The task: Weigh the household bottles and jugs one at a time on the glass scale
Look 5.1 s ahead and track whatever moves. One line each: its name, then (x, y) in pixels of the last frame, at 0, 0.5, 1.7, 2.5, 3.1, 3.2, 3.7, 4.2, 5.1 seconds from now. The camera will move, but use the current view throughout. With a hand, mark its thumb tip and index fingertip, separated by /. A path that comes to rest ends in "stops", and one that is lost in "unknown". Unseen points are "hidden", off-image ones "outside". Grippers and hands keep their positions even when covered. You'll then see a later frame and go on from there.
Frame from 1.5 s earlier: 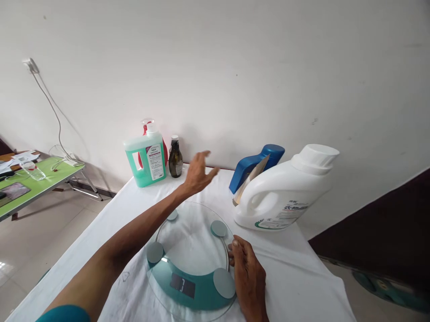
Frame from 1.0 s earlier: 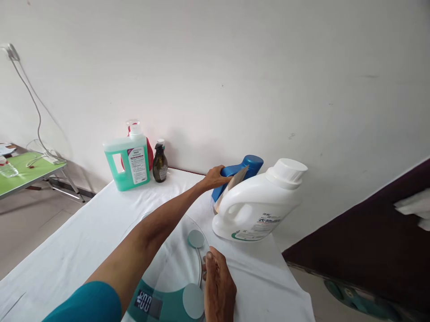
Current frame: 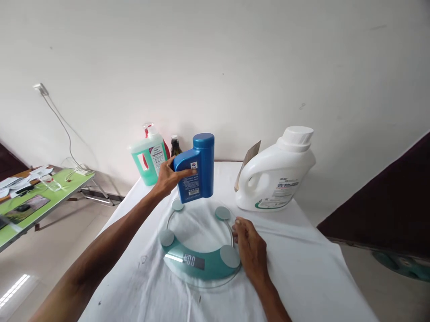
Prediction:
blue plastic bottle: (196, 171) (194, 203) (198, 200) stops
left hand: (198, 170)/(189, 161) (193, 209)/(185, 195) (161, 196)/(174, 200) (163, 196)/(173, 200) (163, 196)/(173, 201) (161, 195)/(172, 199) (149, 198)/(168, 195) (162, 210)/(174, 198) (183, 214)/(178, 194)

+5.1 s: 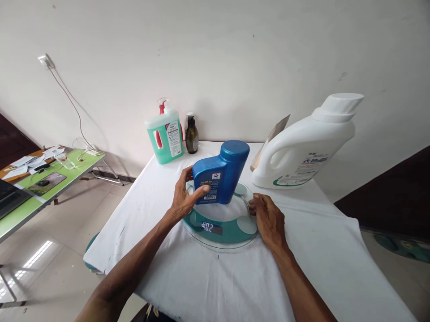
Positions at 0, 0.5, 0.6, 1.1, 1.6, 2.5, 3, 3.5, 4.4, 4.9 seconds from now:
blue plastic bottle: (219, 175) (220, 177) (215, 176) (163, 154) stops
large white detergent jug: (302, 149) (302, 149) (302, 149) (302, 149) (302, 149) (311, 148) (326, 140) (248, 153) (216, 164) (221, 162)
left hand: (209, 184)/(200, 167) (223, 182)/(209, 170) (216, 176)/(204, 168) (166, 152)/(158, 150) (169, 154)/(161, 152) (318, 140)/(291, 148) (338, 123)/(298, 140) (245, 140)/(217, 155) (206, 159)/(192, 171) (175, 171)/(182, 177)
right hand: (254, 193)/(250, 198) (256, 195)/(252, 200) (256, 195)/(252, 200) (255, 193)/(252, 199) (256, 191)/(252, 198) (267, 191)/(253, 197) (268, 191)/(257, 200) (263, 193)/(256, 202) (258, 192)/(252, 198) (255, 193)/(251, 200)

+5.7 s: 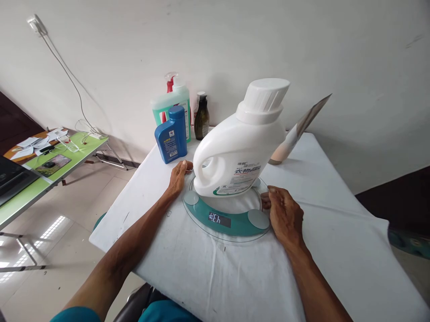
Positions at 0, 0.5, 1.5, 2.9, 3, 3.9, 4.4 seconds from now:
large white detergent jug: (238, 148) (238, 148) (238, 148) (240, 150) (235, 151) (147, 158) (152, 149)
left hand: (185, 159)/(193, 168) (187, 160)/(193, 168) (189, 160)/(193, 168) (235, 153)/(217, 156) (230, 148)/(215, 151) (137, 151)/(134, 160) (123, 141)/(119, 142)

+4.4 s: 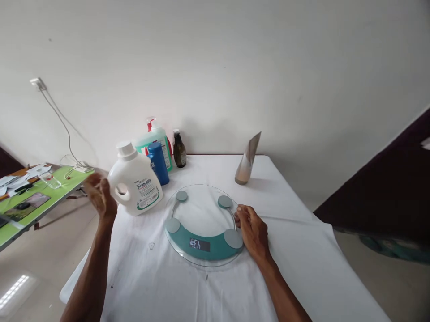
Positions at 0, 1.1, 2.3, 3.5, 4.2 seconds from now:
beige squeeze tube: (248, 160) (235, 154) (203, 186) stops
left hand: (107, 177)/(103, 177) (244, 156)/(238, 158) (177, 188)/(186, 187) (163, 190)/(174, 192) (163, 189)/(174, 192)

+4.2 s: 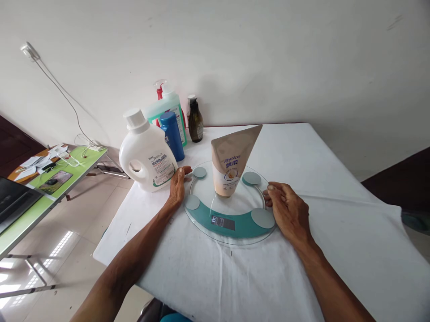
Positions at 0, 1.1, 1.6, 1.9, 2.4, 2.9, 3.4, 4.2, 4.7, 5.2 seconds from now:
large white detergent jug: (147, 156) (147, 156) (147, 156) (147, 156) (147, 156) (147, 156) (147, 156) (147, 161) (134, 161) (185, 151)
beige squeeze tube: (230, 162) (233, 159) (226, 159) (200, 136) (192, 116) (192, 124) stops
left hand: (180, 167)/(191, 170) (255, 189)/(229, 156) (247, 166)/(235, 166) (215, 138)/(208, 143) (200, 125)/(196, 126) (200, 133)/(192, 131) (195, 164)/(190, 154) (136, 156)/(134, 164) (125, 161)/(119, 169) (164, 150)/(151, 170)

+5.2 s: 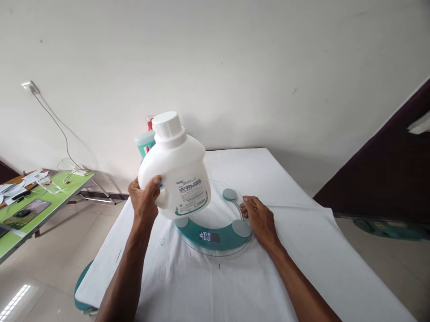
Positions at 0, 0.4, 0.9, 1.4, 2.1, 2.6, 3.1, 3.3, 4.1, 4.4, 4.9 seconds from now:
large white detergent jug: (175, 173) (206, 180) (204, 178) stops
left hand: (160, 173)/(148, 190) (197, 176)/(183, 188) (171, 170)/(177, 179) (164, 189)/(171, 198) stops

